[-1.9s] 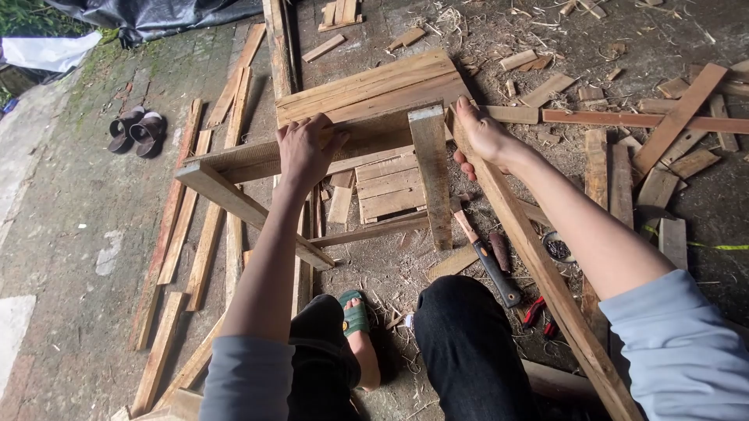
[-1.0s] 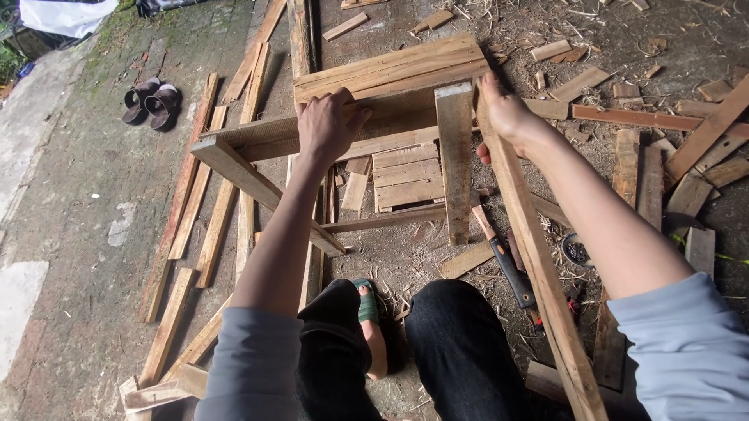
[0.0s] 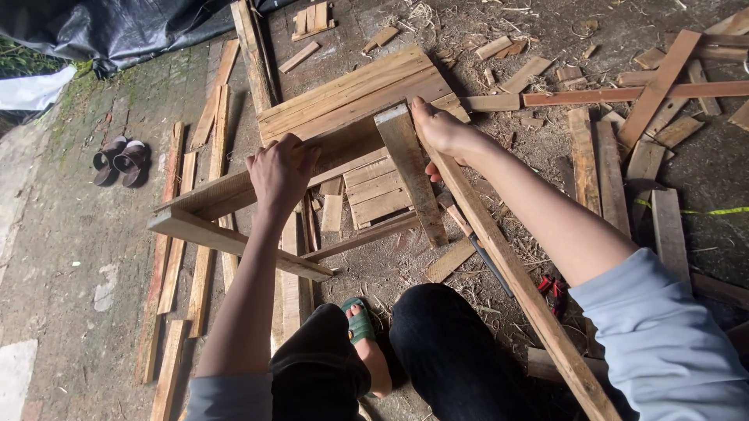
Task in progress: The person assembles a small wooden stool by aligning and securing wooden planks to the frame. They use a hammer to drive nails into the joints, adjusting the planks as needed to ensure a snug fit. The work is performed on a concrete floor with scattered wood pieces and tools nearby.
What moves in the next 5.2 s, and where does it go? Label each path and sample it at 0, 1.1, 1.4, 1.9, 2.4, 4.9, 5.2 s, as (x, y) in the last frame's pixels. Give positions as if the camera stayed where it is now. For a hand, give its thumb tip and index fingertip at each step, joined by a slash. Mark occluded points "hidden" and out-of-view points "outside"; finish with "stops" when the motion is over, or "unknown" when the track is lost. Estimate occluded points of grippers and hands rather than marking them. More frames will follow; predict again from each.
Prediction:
wooden stool frame: (334, 149) (335, 146) (331, 145) (330, 142) (332, 144) (320, 149) (315, 156)
long wooden plank: (513, 267) (515, 271) (519, 262) (498, 269) (489, 267) hidden (423, 118)
left hand: (319, 153)/(305, 151) (322, 150)/(307, 144) (321, 149)/(304, 144) (318, 145)/(303, 141) (321, 140)/(303, 143) (291, 160)/(273, 153) (286, 167)/(264, 164)
right hand: (417, 103)/(422, 123) (417, 89)/(434, 109) (426, 92)/(444, 108) (390, 132)/(424, 115) (368, 113)/(415, 92) unknown

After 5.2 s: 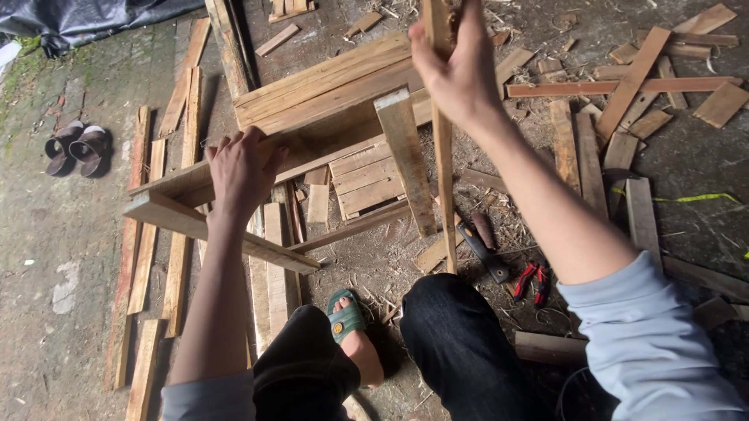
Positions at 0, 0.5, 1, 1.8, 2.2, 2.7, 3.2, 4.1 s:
wooden stool frame: (316, 140) (301, 150) (292, 177) (306, 184) (303, 181) (305, 174) (269, 147) (271, 228)
long wooden plank: (441, 99) (417, 100) (427, 110) (442, 127) (436, 132) (444, 132) (433, 130) (296, 148)
left hand: (286, 152)/(262, 148) (237, 173)/(206, 163) (165, 219)/(112, 205) (181, 241)/(153, 239) (188, 247)/(153, 236) (203, 237)/(163, 223) (147, 222)/(114, 211) (320, 279)/(320, 283)
right hand: (416, 38)/(430, 1) (403, 117)/(395, 79) (414, 138)/(408, 106) (414, 179)/(419, 155) (409, 169)/(419, 146) (412, 160)/(424, 142) (390, 125)/(406, 104) (237, 184)/(228, 140)

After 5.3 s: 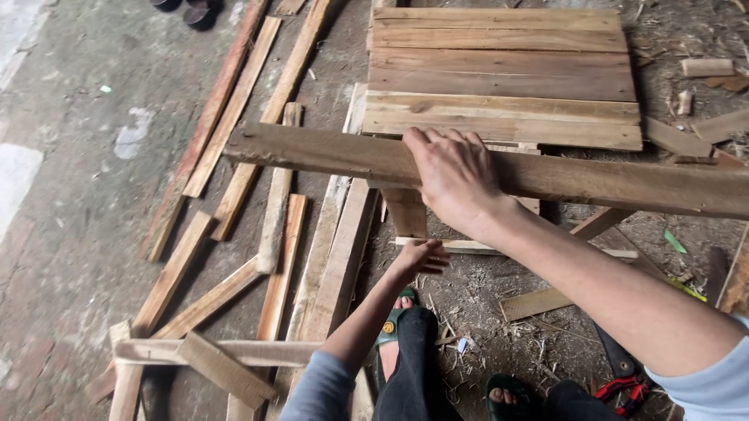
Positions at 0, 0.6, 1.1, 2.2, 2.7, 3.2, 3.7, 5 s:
wooden stool frame: (407, 213) (490, 155) (503, 125) (536, 146) (536, 143) (524, 135) stops
long wooden plank: (503, 173) (531, 144) (629, 222) (398, 213) (392, 205) (329, 216) (335, 238) (325, 276)
left hand: (438, 238)/(439, 243) (391, 165)/(371, 133) (375, 141)/(363, 114) (378, 142)/(375, 125) (369, 135)/(360, 119) (351, 132)/(350, 128) (350, 100)/(352, 116) (345, 107)/(350, 120)
right hand: (430, 185)/(412, 148) (419, 142)/(448, 102) (721, 30)/outside (377, 224)/(396, 211) (369, 222)/(382, 209) (330, 233)/(337, 236) (336, 231)/(338, 225) (339, 237)/(337, 244)

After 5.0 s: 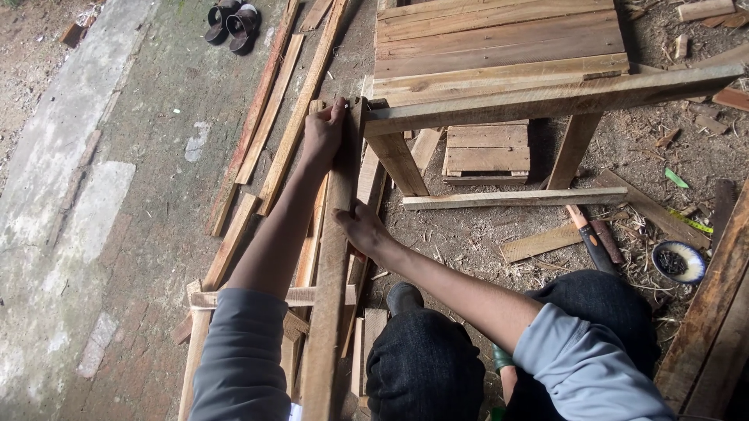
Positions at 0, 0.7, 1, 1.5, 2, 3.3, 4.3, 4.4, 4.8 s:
wooden stool frame: (515, 106) (515, 106) (515, 106) (515, 106) (515, 106) (536, 109) (533, 132) stops
long wooden plank: (335, 251) (342, 260) (343, 260) (343, 261) (347, 252) (347, 224) (350, 219) stops
left hand: (343, 102)/(350, 114) (343, 106)/(348, 117) (341, 104)/(346, 115) (339, 108)/(344, 116) (340, 100)/(344, 123) (355, 70)/(351, 99) (352, 88)/(354, 111) stops
right hand: (341, 213)/(342, 221) (344, 216)/(348, 233) (343, 217)/(348, 236) (347, 221)/(361, 233) (503, 144)/(510, 82) (567, 128)/(589, 92) (617, 293)/(640, 289) (615, 292)/(637, 287) (626, 272)/(640, 266)

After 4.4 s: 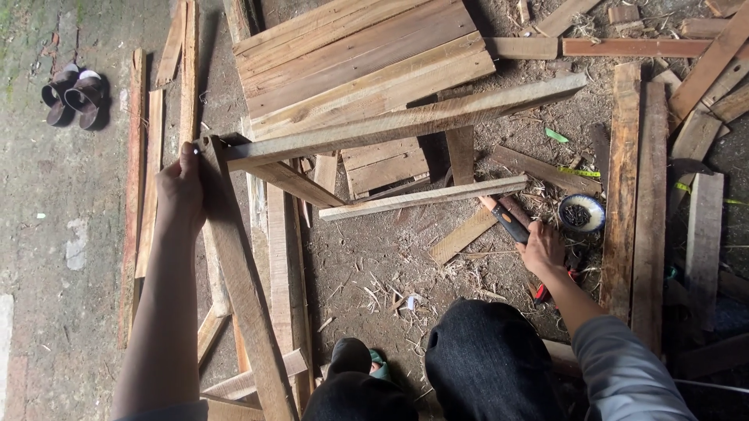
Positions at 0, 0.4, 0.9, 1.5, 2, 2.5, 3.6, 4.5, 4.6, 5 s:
wooden stool frame: (398, 125) (398, 125) (396, 124) (390, 115) (382, 127) (384, 134) (381, 122) (389, 113) (379, 111) (346, 106)
long wooden plank: (242, 275) (240, 275) (241, 273) (246, 254) (243, 262) (243, 263) (247, 254) (256, 266) (258, 264) (265, 257)
claw hammer with black grip: (506, 220) (506, 220) (506, 220) (500, 208) (513, 196) (537, 168) (507, 167) stops
brown-handled hand tool: (517, 212) (517, 212) (517, 212) (517, 212) (517, 212) (517, 212) (506, 196) (628, 167) (628, 167) hidden
left hand: (186, 149)/(203, 168) (185, 150)/(202, 168) (185, 143)/(199, 134) (184, 131)/(204, 128) (169, 147)/(186, 152) (172, 150)/(188, 156) (181, 121)/(200, 126) (178, 121)/(197, 130) (186, 113)/(194, 119) (191, 102)/(203, 101)
right hand: (517, 244)/(532, 233) (517, 226)/(526, 216) (510, 239)/(520, 227) (505, 231)/(515, 230) (514, 232)/(525, 233) (529, 211)/(538, 215) (495, 216)/(501, 210) (535, 81)/(531, 56) (369, 101)/(354, 80) (233, 139)/(195, 98)

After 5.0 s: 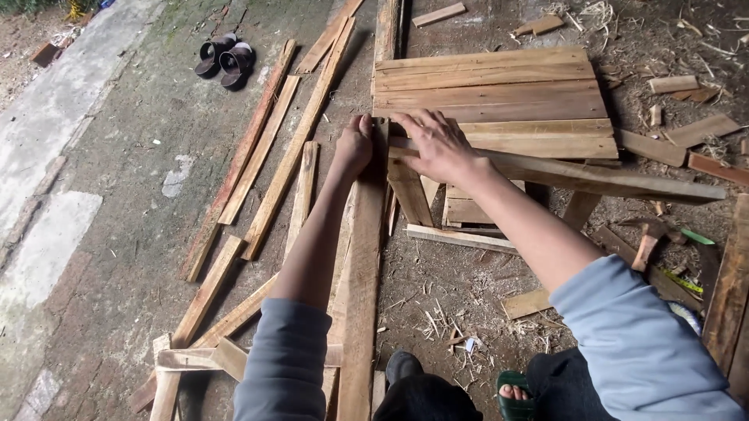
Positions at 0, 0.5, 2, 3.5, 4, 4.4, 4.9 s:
wooden stool frame: (515, 167) (522, 163) (538, 174) (530, 172) (525, 175) stops
long wooden plank: (364, 267) (357, 257) (328, 266) (350, 313) (346, 329) stops
left hand: (367, 115)/(370, 116) (375, 113)/(377, 112) (368, 140)/(367, 159) (385, 236)/(368, 220) (384, 170)/(390, 132) (385, 167)/(389, 143) (385, 170)/(387, 149)
right hand: (403, 159)/(391, 117) (404, 152)/(391, 116) (411, 165)/(404, 146) (414, 171)/(408, 149) (418, 173)/(406, 147) (413, 166)/(400, 139) (418, 172)/(402, 151)

